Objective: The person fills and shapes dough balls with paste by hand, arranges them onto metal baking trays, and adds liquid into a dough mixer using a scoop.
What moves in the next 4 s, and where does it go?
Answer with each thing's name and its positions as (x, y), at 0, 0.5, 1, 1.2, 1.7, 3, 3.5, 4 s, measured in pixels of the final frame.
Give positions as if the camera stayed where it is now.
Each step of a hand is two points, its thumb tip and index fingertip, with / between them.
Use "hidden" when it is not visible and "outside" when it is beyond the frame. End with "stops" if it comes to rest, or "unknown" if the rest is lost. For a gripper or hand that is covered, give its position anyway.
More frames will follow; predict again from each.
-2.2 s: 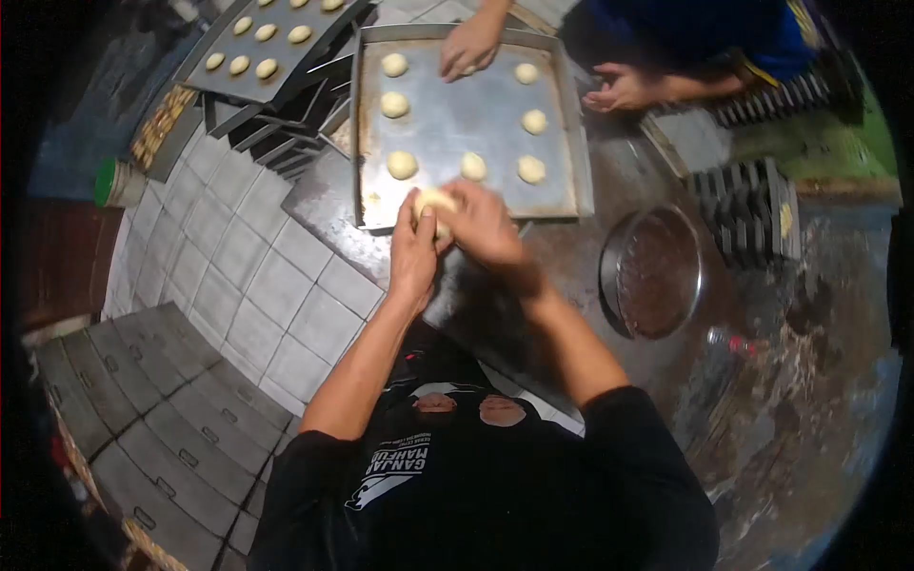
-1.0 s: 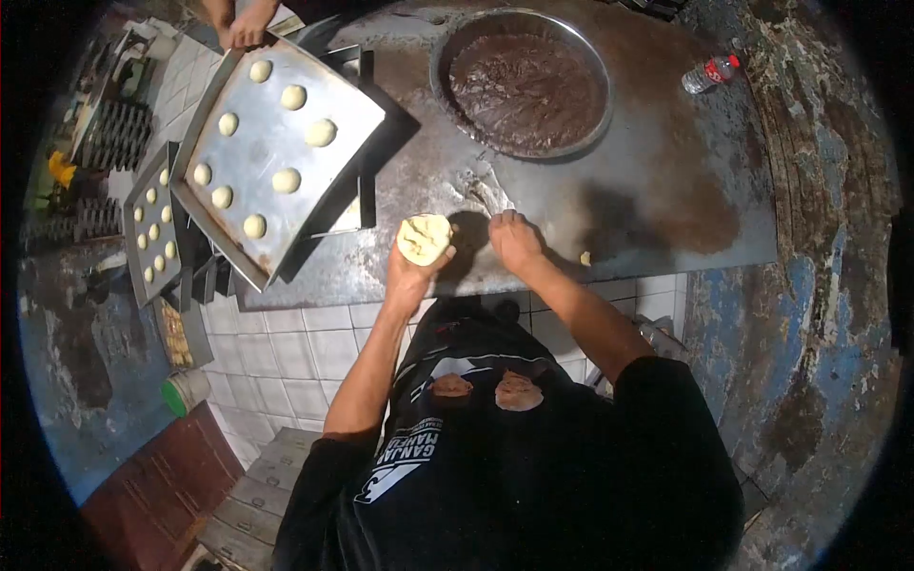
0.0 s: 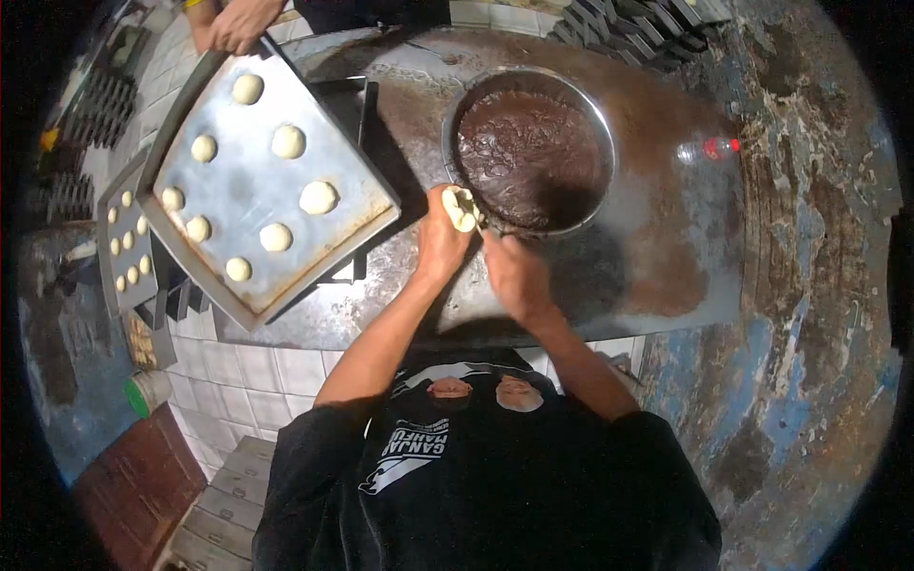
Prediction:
filled dough ball: (458, 208) (488, 316) (512, 391) (507, 416) (409, 397) hidden (198, 197) (198, 197)
metal spoon: (478, 223) (470, 244) (470, 244) (470, 244) hidden hidden hidden hidden
left hand: (474, 213)/(452, 192) (514, 342)/(499, 298) (537, 395)/(538, 368) (525, 420)/(518, 383) (429, 402)/(384, 348) (191, 225)/(173, 213) (202, 189)/(176, 180) (165, 222)/(141, 213)
right hand: (483, 257)/(482, 238) (512, 304)/(517, 273) (541, 386)/(549, 366) (527, 405)/(521, 392) (399, 392)/(382, 372) (241, 204)/(232, 189) (220, 163)/(214, 147) (260, 111)/(265, 90)

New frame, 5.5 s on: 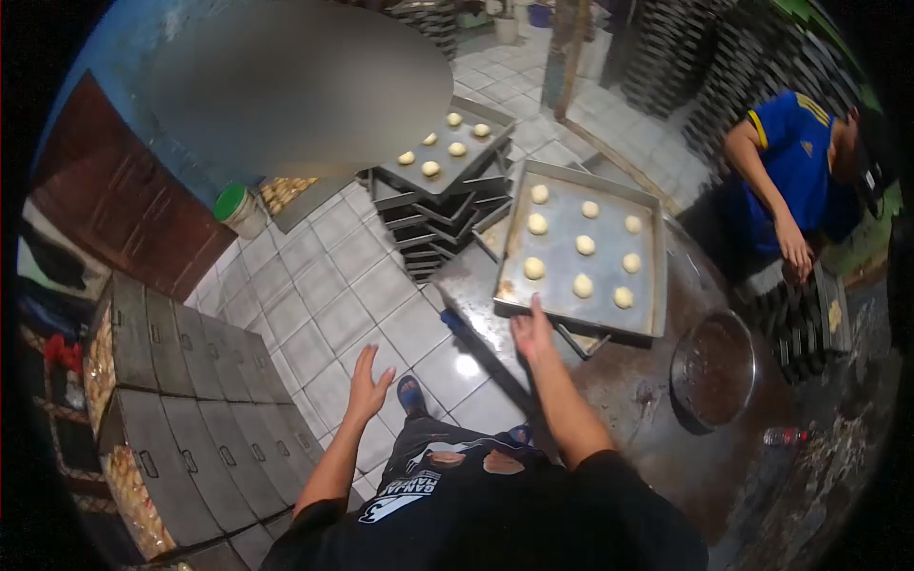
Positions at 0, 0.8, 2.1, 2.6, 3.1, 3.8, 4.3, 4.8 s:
filled dough ball: (584, 244) (407, 115) (437, 134) (425, 119) (399, 39) hidden hidden hidden
metal baking tray with dough balls: (583, 248) (415, 123) (442, 146) (435, 132) (403, 42) hidden hidden hidden
left hand: (389, 373)/(371, 350) (273, 211)/(276, 201) (370, 156)/(379, 164) (348, 131)/(357, 144) (402, 43)/(405, 49) (409, 52)/(409, 54) outside (505, 14)/(506, 15)
right hand: (536, 299)/(526, 303) (405, 168)/(413, 166) (390, 213)/(394, 225) (385, 161)/(402, 171) (443, 35)/(451, 32) (480, 25)/(484, 29) (540, 40)/(540, 42) (560, 0)/(561, 3)

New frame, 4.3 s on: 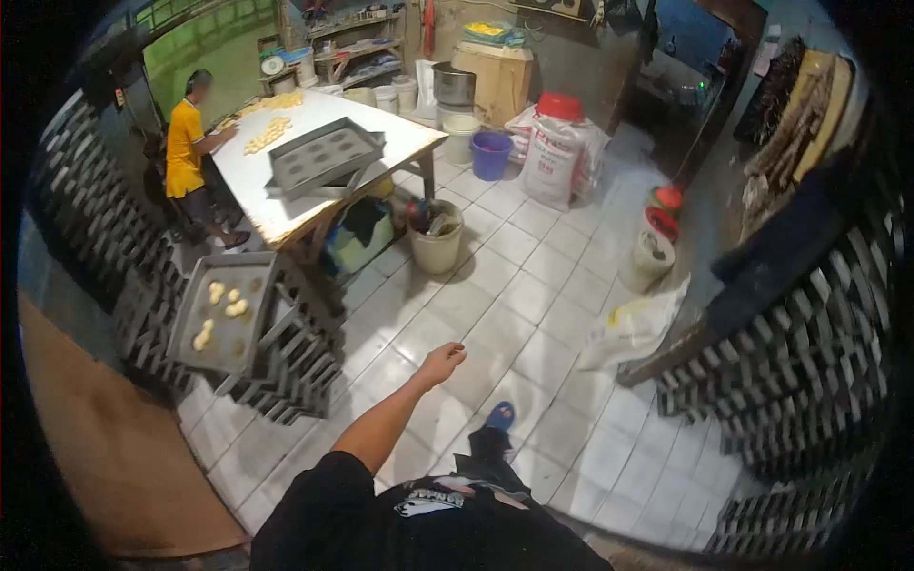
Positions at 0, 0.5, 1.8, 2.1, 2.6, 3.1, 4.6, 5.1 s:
red plastic scoop: hidden (512, 109) (476, 118) (485, 144) stops
left hand: (465, 353)/(461, 349) (436, 319)/(441, 326) (417, 96)/(414, 101) (396, 77)/(394, 82) (371, 93)/(370, 96) (372, 69)/(373, 71) (384, 71)/(384, 74) (390, 66)/(390, 69)
right hand: (552, 525)/(550, 533) (590, 232)/(590, 236) (471, 100)/(472, 103) (464, 121)/(467, 123) (411, 64)/(411, 66) (426, 63)/(428, 65) (444, 82)/(445, 84) (445, 79)/(448, 80)

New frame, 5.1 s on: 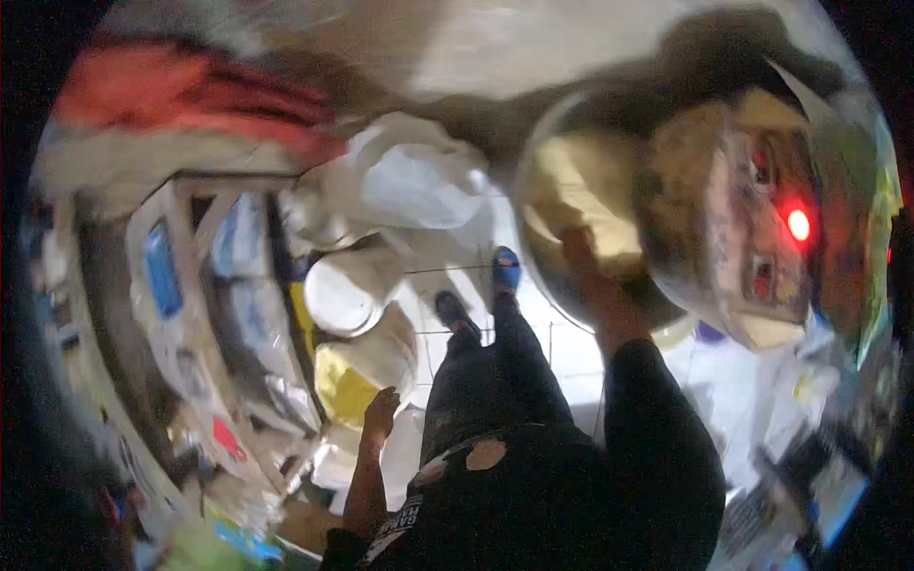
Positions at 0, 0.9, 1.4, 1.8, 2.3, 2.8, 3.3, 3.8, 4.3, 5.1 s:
red plastic dough scraper: (224, 434) (225, 430) (251, 373) (505, 282) (549, 262) (586, 298) (595, 305) stops
left hand: (387, 400)/(388, 388) (244, 437)/(222, 444) (233, 424)/(229, 402) (361, 352)/(364, 334) (374, 413)/(373, 407) (433, 263)/(435, 254) (531, 217)/(516, 192) (536, 234)/(505, 205) (534, 234)/(497, 206) (541, 253)/(509, 218)
right hand: (567, 235)/(567, 218) (316, 394)/(290, 375) (276, 418)/(276, 407) (494, 293)/(502, 268) (548, 252)/(551, 250) (568, 296)/(574, 287) (578, 288)/(582, 280) (583, 285)/(586, 277) (584, 280)/(586, 271) (585, 276)/(585, 267)

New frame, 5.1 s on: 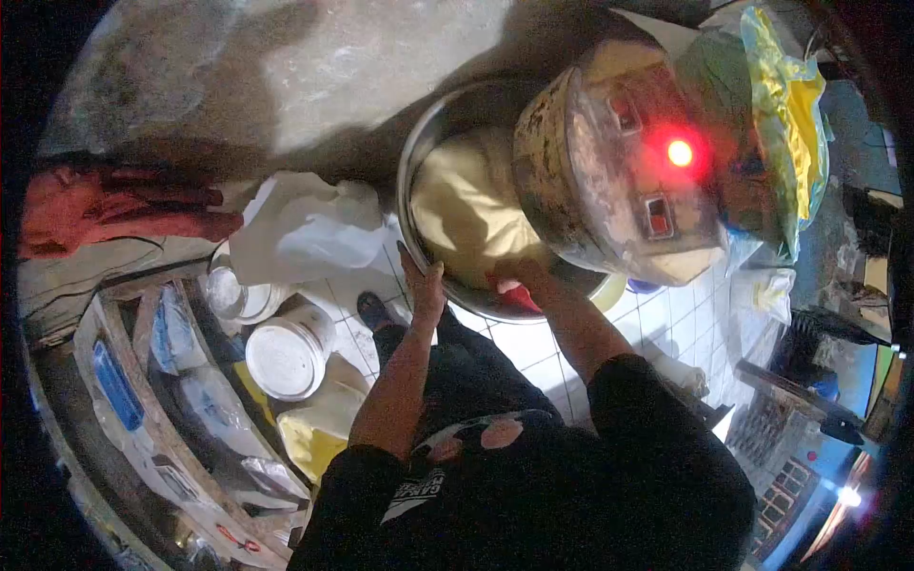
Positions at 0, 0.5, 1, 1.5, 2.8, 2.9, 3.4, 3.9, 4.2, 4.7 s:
red plastic dough scraper: (517, 293) (513, 287) (508, 280) (504, 274) (468, 237) (492, 238) (497, 260) (501, 283) (466, 309) (390, 363)
left hand: (441, 265)/(403, 243) (438, 262)/(404, 243) (430, 250)/(399, 229) (426, 238)/(397, 215) (426, 243)/(405, 224) (428, 249)/(406, 221) (429, 246)/(413, 227) (428, 245)/(414, 235) (431, 248)/(418, 231) (401, 274)/(385, 256)
right hand: (494, 273)/(493, 265) (523, 265)/(522, 255) (474, 266)/(472, 257) (478, 262)/(474, 254) (471, 245)/(467, 235) (488, 244)/(487, 231) (481, 262)/(483, 256) (484, 269)/(483, 260) (477, 262)/(474, 252) (510, 254)/(509, 243)

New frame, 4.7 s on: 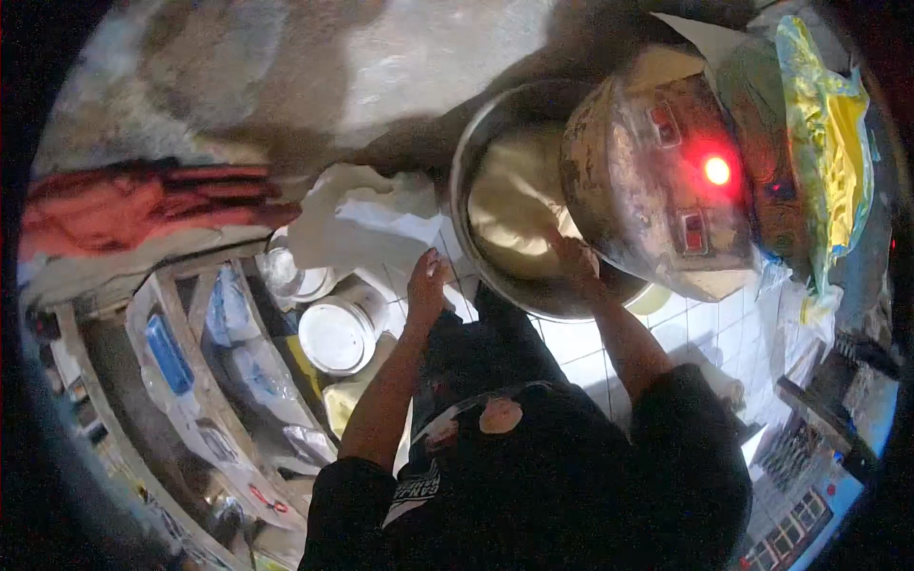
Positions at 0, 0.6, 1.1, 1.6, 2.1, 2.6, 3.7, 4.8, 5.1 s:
red plastic dough scraper: (434, 349) (330, 406) (293, 496) (257, 487) (257, 487) (257, 487) (257, 487) hidden hidden
left hand: (450, 267)/(436, 249) (338, 416)/(343, 396) (299, 520)/(300, 516) (302, 474)/(293, 468) (412, 461)/(405, 456) (446, 441)/(434, 431) (464, 451)/(467, 441) (727, 383)/(748, 365) (755, 270)/(773, 247)
right hand: (557, 252)/(558, 241) (367, 436)/(340, 432) (366, 493)/(359, 486) (419, 428)/(413, 413) (540, 262)/(538, 257) (508, 235)/(506, 226) (517, 256)/(512, 247) (708, 357)/(704, 354) (708, 290)/(703, 290)

